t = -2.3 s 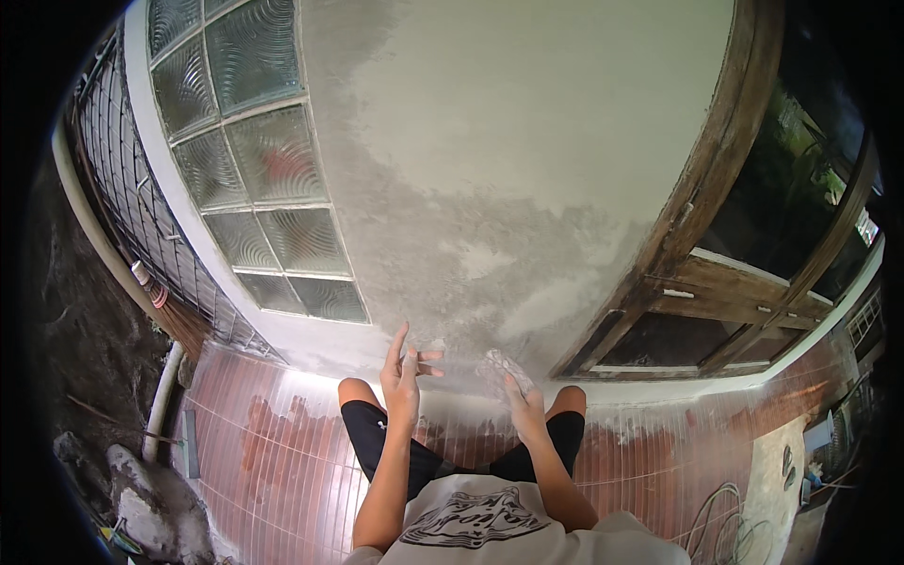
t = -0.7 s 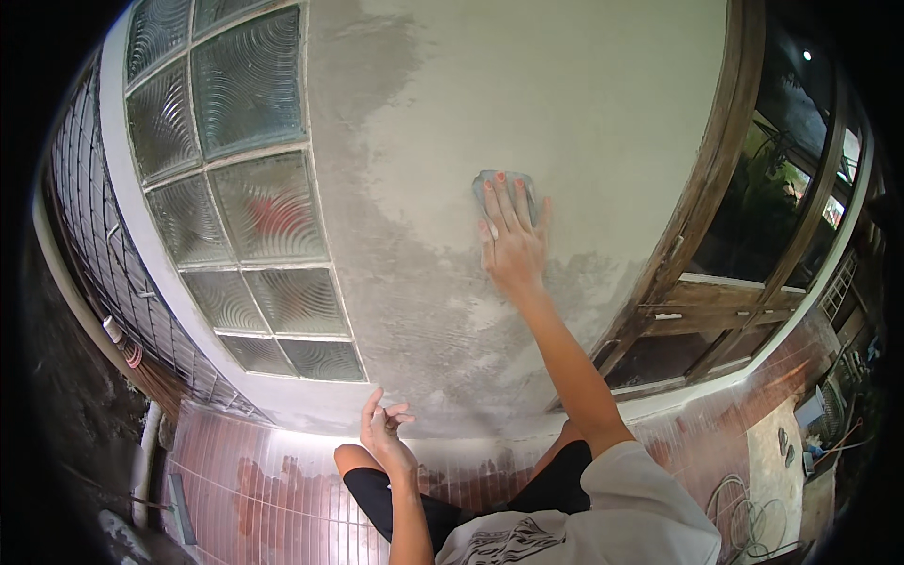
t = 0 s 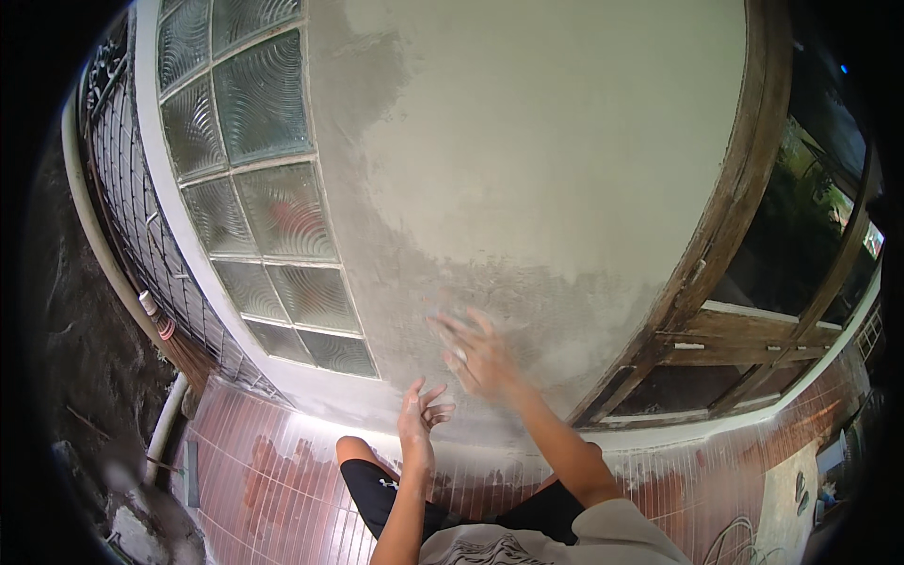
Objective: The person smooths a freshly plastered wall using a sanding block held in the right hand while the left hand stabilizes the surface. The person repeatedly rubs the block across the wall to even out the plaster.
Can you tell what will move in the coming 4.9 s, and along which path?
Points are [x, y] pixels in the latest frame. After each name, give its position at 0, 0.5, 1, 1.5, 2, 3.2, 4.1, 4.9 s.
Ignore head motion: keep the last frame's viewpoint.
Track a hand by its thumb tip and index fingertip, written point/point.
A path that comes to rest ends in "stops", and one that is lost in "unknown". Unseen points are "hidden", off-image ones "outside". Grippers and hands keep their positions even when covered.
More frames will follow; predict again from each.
gray sanding pad: [455, 328] [501, 429] [537, 425] [561, 431] [523, 430] [567, 71] [527, 88] [589, 23]
left hand: [415, 395]/[426, 382] [498, 417]/[504, 406] [536, 420]/[546, 407] [571, 159]/[564, 106] [536, 129]/[524, 76] [506, 191]/[506, 141] [472, 259]/[471, 223] [467, 261]/[465, 225]
right hand: [447, 356]/[438, 322] [506, 426]/[492, 417] [535, 425]/[527, 415] [564, 433]/[559, 422] [524, 434]/[518, 418] [528, 100]/[541, 52] [510, 109]/[523, 64] [547, 42]/[557, 0]

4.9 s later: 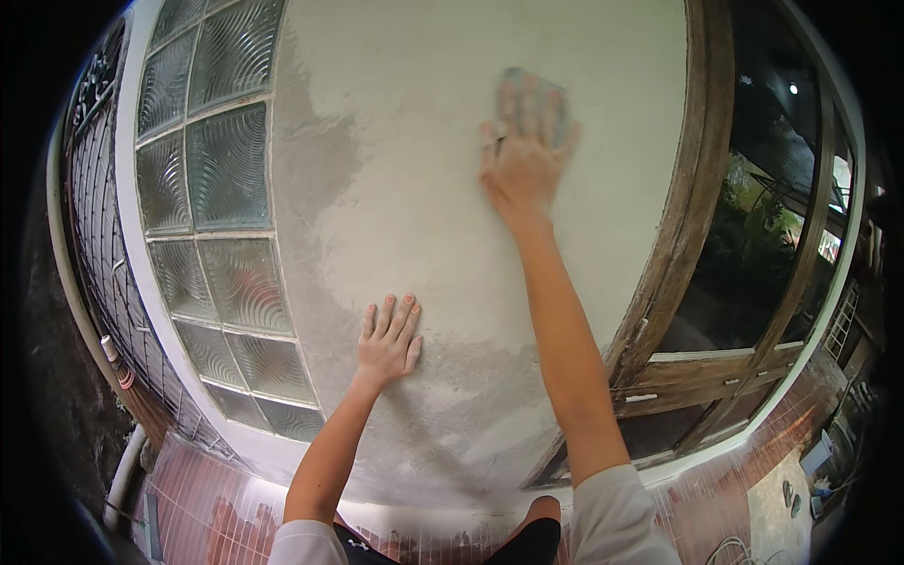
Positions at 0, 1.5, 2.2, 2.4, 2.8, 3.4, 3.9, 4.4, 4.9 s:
gray sanding pad: [531, 103] [502, 97] [474, 77] [404, 98] [399, 81] [441, 129] [507, 138] [508, 137] [507, 160]
left hand: [416, 336]/[414, 302] [409, 340]/[418, 311] [367, 32]/outside outside outside outside outside [429, 10]/outside [431, 16]/outside
right hand: [491, 124]/[503, 81] [459, 125]/[478, 81] [434, 100]/[450, 58] [371, 133]/[373, 92] [375, 109]/[390, 68] [399, 147]/[420, 112] [455, 147]/[489, 123] [455, 149]/[492, 124] [457, 174]/[488, 149]

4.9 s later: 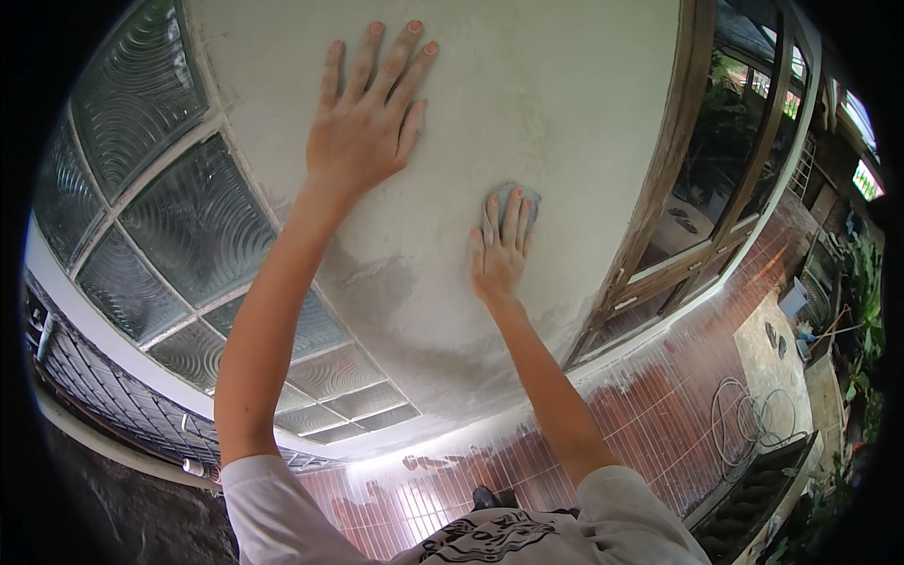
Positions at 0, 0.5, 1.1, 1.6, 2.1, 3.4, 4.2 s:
gray sanding pad: [511, 208] [476, 251] [469, 264] [455, 252] [467, 402] [467, 303] [466, 244]
left hand: [417, 102]/[435, 46] [440, 123]/[458, 70] [445, 139]/[460, 89] [452, 142]/[470, 97] [474, 238]/[490, 195] [483, 306]/[459, 291] [493, 224]/[439, 233]
right hand: [474, 231]/[490, 196] [444, 273]/[458, 237] [437, 282]/[455, 247] [424, 275]/[436, 239] [467, 422]/[453, 394] [594, 332]/[588, 331] [598, 315]/[590, 314]

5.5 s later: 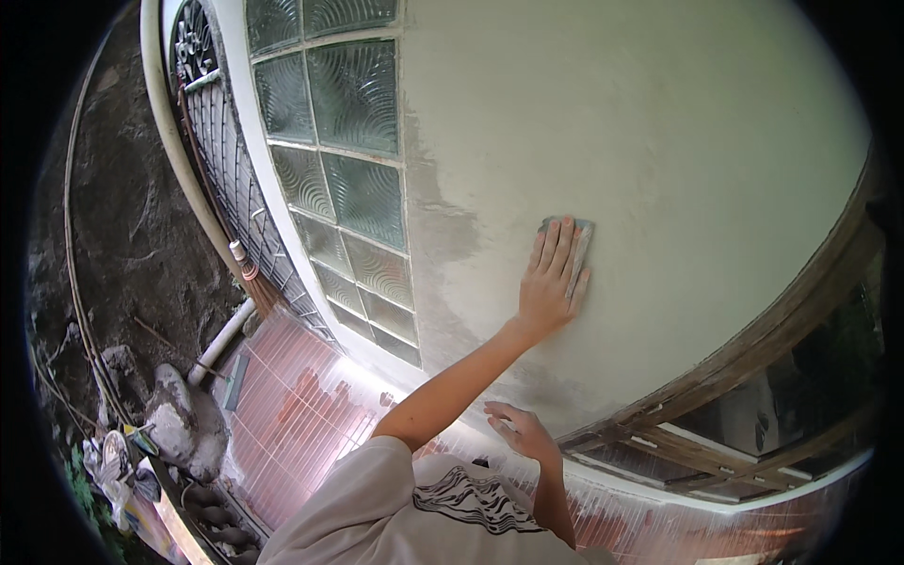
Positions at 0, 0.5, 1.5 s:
gray sanding pad: [568, 251] [529, 246] [508, 211]
left hand: [582, 269]/[573, 224] [553, 267]/[539, 222] [540, 212]/[486, 187]
right hand: [490, 421]/[488, 404] [481, 421]/[481, 404] [544, 456]/[538, 430]

